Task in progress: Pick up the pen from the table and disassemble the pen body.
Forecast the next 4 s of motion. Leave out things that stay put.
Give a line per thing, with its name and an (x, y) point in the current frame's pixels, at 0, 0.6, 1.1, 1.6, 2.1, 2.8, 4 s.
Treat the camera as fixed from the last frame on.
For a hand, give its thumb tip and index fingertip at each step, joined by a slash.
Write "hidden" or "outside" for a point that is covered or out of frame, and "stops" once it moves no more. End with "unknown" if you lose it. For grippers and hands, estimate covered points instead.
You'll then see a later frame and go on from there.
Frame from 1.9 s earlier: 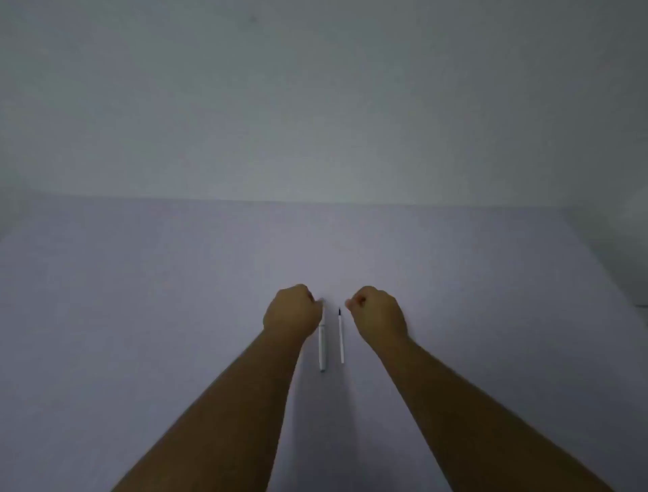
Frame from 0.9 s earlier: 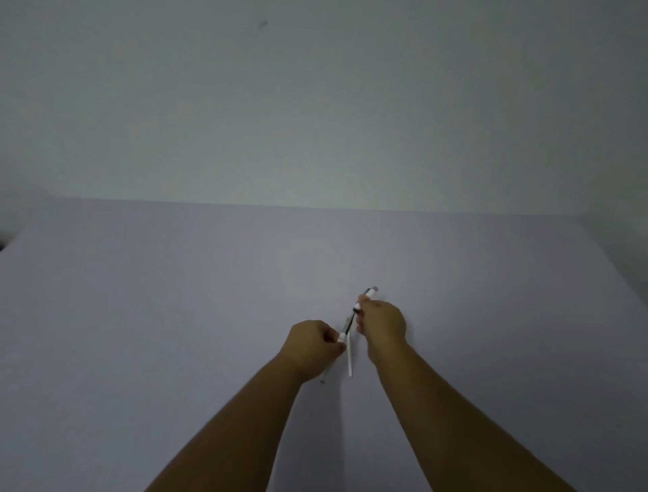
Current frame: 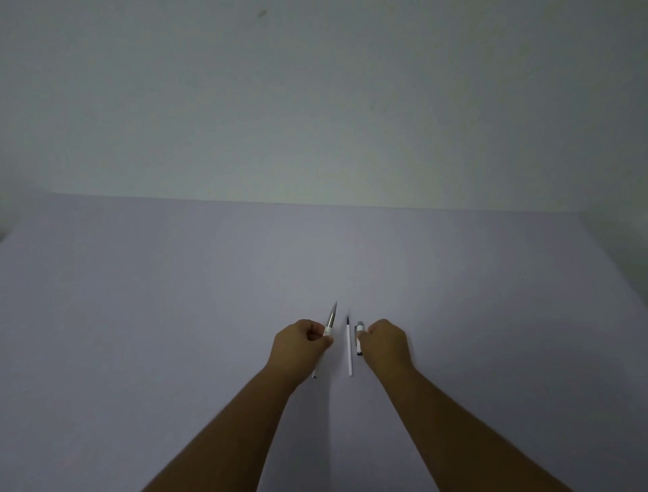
white pen barrel: (323, 345) (320, 325) (320, 326) (320, 330) (316, 327) (319, 324) (319, 319)
silver pen tip section: (332, 315) (335, 309) (339, 312) (337, 324) (339, 320) (341, 315) (372, 320)
left hand: (329, 335)/(328, 334) (322, 320)/(332, 326) (317, 317)/(329, 326) (315, 320)/(323, 331) (313, 315)/(320, 328) (317, 314)/(325, 327) (320, 316)/(334, 312)
right hand: (361, 323)/(367, 339) (326, 297)/(328, 312) (331, 308)/(327, 307) (328, 311)/(335, 321) (322, 315)/(326, 316) (332, 313)/(332, 311) (372, 313)/(369, 315)

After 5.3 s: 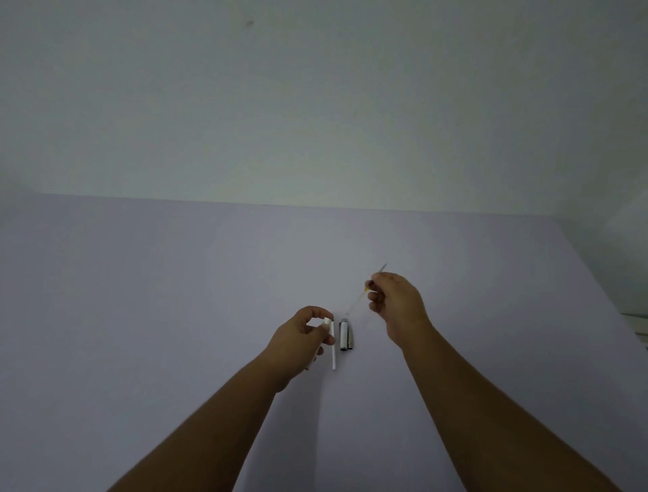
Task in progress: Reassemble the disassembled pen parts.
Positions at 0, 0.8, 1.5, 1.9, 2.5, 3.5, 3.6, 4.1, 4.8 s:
white pen barrel: (321, 335) (311, 324) (291, 328) (284, 331) (291, 338) (329, 331) (329, 329) (318, 328) (316, 326)
silver pen tip section: (350, 338) (350, 338) (350, 338) (350, 338) (350, 338) (350, 338) (350, 338) (350, 338) (350, 295)
white ink refill: (333, 343) (333, 343) (333, 343) (331, 361) (321, 335) (341, 324) (342, 321) (327, 319) (325, 320)
clear refill with dark ink: (366, 291) (365, 346) hidden hidden hidden (362, 342) stops
left hand: (326, 318)/(335, 317) (315, 322)/(318, 320) (295, 327)/(298, 325) (288, 330)/(291, 326) (296, 339)/(299, 335) (330, 335)/(337, 332) (333, 325)/(338, 327) (320, 322)/(324, 329) (318, 321)/(321, 329)
right hand: (372, 279)/(368, 282) (360, 328)/(365, 341) (332, 315)/(336, 312) (333, 322)/(335, 320) (322, 311)/(323, 323) (343, 316)/(341, 323) (344, 312)/(341, 319) (353, 330)/(359, 340) (350, 291)/(347, 289)

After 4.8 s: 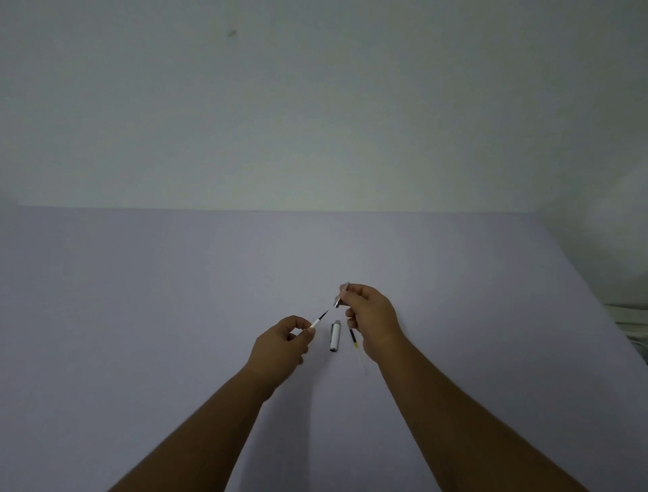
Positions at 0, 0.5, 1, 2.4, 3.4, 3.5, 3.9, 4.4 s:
white pen barrel: (309, 329) (309, 329) (301, 322) (305, 305) (311, 306) stops
silver pen tip section: (341, 296) (327, 316) (320, 317) (326, 292) (330, 293) (330, 291) stops
left hand: (310, 323)/(314, 331) (316, 323)/(319, 331) (311, 317)/(310, 322) (317, 302)/(316, 305) (323, 303)/(320, 307) (322, 302)/(320, 306) (326, 305)/(323, 310) (325, 301)/(323, 312)
right hand: (341, 293)/(338, 291) (328, 316)/(324, 304) (317, 303)/(320, 314) (319, 288)/(314, 289) (316, 282)/(323, 301) (321, 284)/(317, 287) (322, 287)/(322, 296) (320, 286)/(322, 292)

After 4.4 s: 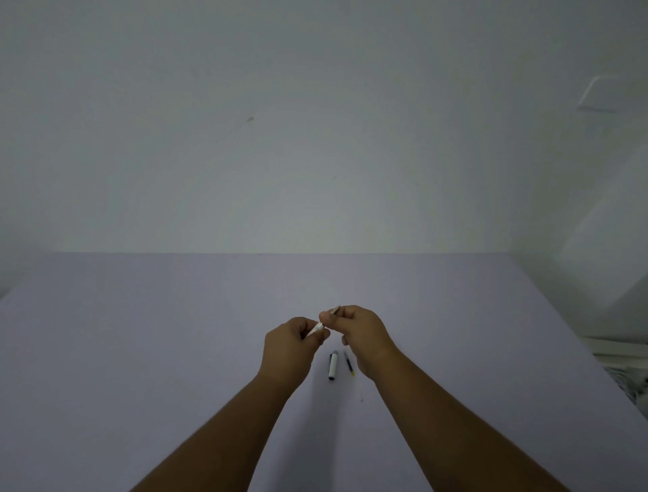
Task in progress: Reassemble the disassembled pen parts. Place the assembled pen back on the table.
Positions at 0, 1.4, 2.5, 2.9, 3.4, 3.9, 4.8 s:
white pen barrel: (315, 330) (299, 373) (310, 376) (315, 367) (319, 390) stops
white pen cap with clip: (333, 365) (324, 304) (320, 324) (319, 323) (319, 354) stops
silver pen tip section: (331, 315) (309, 334) hidden hidden hidden hidden hidden
left hand: (323, 325)/(321, 334) (305, 358)/(310, 355) (314, 356)/(321, 356) (318, 351)/(324, 349) (322, 373)/(320, 371) (324, 373)/(320, 372) (322, 374)/(314, 373)
right hand: (319, 312)/(320, 316) (321, 301)/(318, 304) (314, 323)/(313, 327) (346, 324)/(341, 329) (357, 372)/(355, 368) (344, 375)/(344, 371) (340, 374)/(344, 371)

